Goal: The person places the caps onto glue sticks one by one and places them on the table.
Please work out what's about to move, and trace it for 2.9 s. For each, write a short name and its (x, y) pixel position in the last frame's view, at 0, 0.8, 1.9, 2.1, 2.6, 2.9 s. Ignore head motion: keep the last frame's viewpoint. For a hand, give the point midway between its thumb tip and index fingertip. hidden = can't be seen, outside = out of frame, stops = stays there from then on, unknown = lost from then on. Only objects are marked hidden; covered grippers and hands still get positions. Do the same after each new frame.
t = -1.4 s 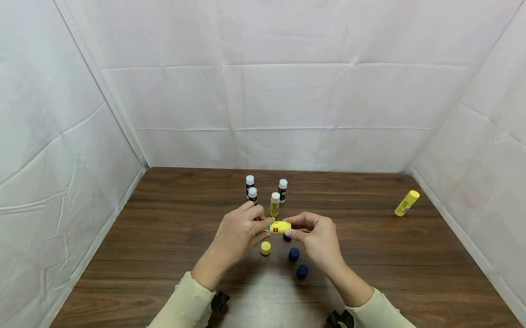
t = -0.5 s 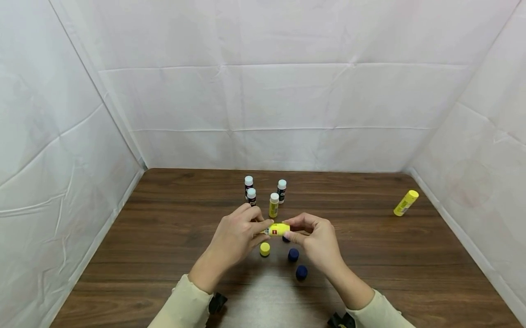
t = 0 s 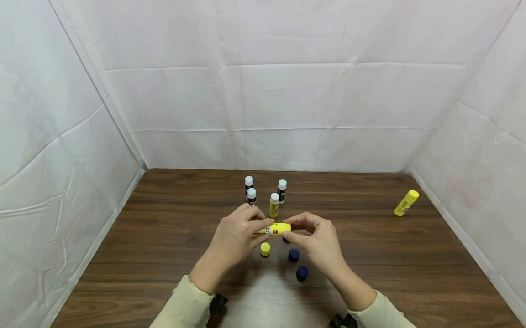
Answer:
yellow glue stick: (270, 230) (278, 225) (307, 216) (319, 214) (345, 209) (359, 208)
left hand: (274, 227) (271, 226) (270, 222) (269, 222) (267, 218) (267, 217)
right hand: (285, 225) (294, 221) (322, 212) (333, 209) (358, 204) (371, 202)

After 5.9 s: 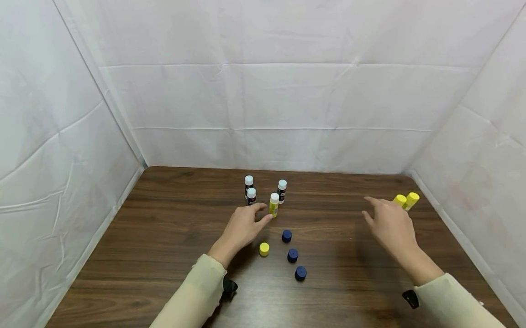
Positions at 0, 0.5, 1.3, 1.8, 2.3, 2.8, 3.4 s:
left hand: (272, 208) (274, 206) (274, 204) (277, 202) stops
right hand: (363, 204) (347, 213) (337, 214) (329, 216) (322, 218) (314, 221) (308, 225)

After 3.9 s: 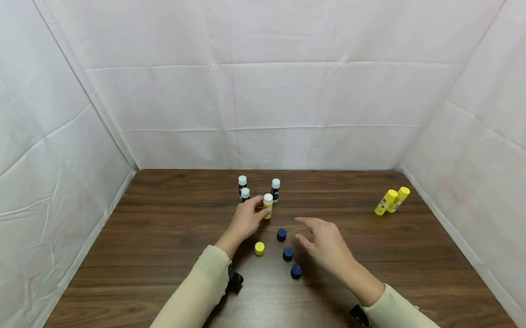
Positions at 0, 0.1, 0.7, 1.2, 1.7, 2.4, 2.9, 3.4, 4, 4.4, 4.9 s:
yellow glue stick: (268, 207) (267, 207) (260, 209) (253, 210) (249, 210) (247, 211) (246, 213) (246, 213) (246, 217) stops
yellow glue stick cap: (260, 248) (260, 248) (260, 248) (260, 248) (260, 248) (258, 249) (258, 250) (257, 253) (264, 248) (270, 241) (275, 234)
left hand: (273, 202) (273, 203) (266, 205) (260, 207) (256, 207) (254, 208) (254, 208) (253, 210) (253, 214) stops
right hand: (296, 225) (295, 226) (284, 228) (274, 232) (260, 238) (253, 245) (254, 249) (256, 252) (264, 245) (271, 238) (276, 231)

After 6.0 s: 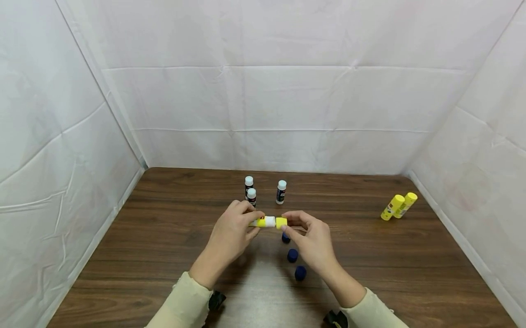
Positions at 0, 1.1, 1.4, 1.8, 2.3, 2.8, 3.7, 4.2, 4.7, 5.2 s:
yellow glue stick: (257, 222) (261, 223) (262, 223) (263, 224) (264, 224) (267, 225) (268, 228) (268, 228) (273, 228) (284, 223)
yellow glue stick cap: (281, 223) (281, 223) (281, 223) (281, 223) (282, 224) (282, 224) (283, 227) (283, 227) (289, 225) (300, 220)
left hand: (265, 221) (269, 220) (269, 221) (270, 221) (270, 221) (272, 220) (274, 222) (273, 226) stops
right hand: (283, 220) (282, 220) (282, 220) (282, 220) (283, 221) (283, 222) (283, 225) (284, 225) (290, 222) (301, 218)

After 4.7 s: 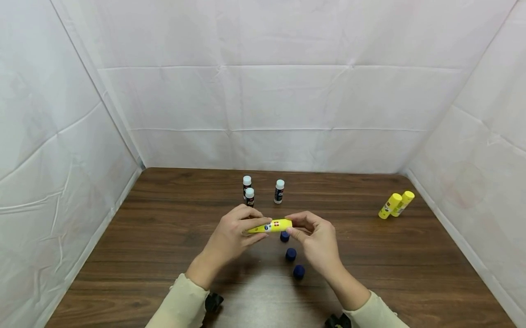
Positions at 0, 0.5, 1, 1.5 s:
yellow glue stick: (270, 227) (282, 222) (302, 219) (329, 216)
yellow glue stick cap: (287, 224) (298, 219) (317, 216) (342, 212)
right hand: (287, 221) (299, 217) (318, 212) (342, 208)

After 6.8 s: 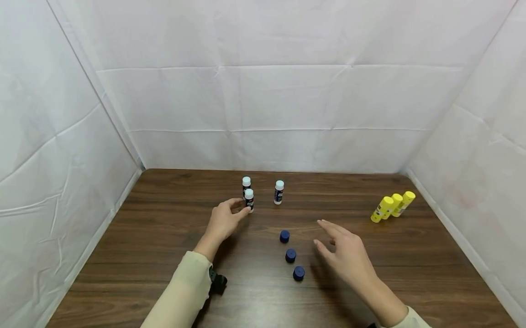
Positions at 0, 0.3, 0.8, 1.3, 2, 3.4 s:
right hand: (316, 228) (312, 231) (304, 238) (299, 246) (294, 254) (294, 269)

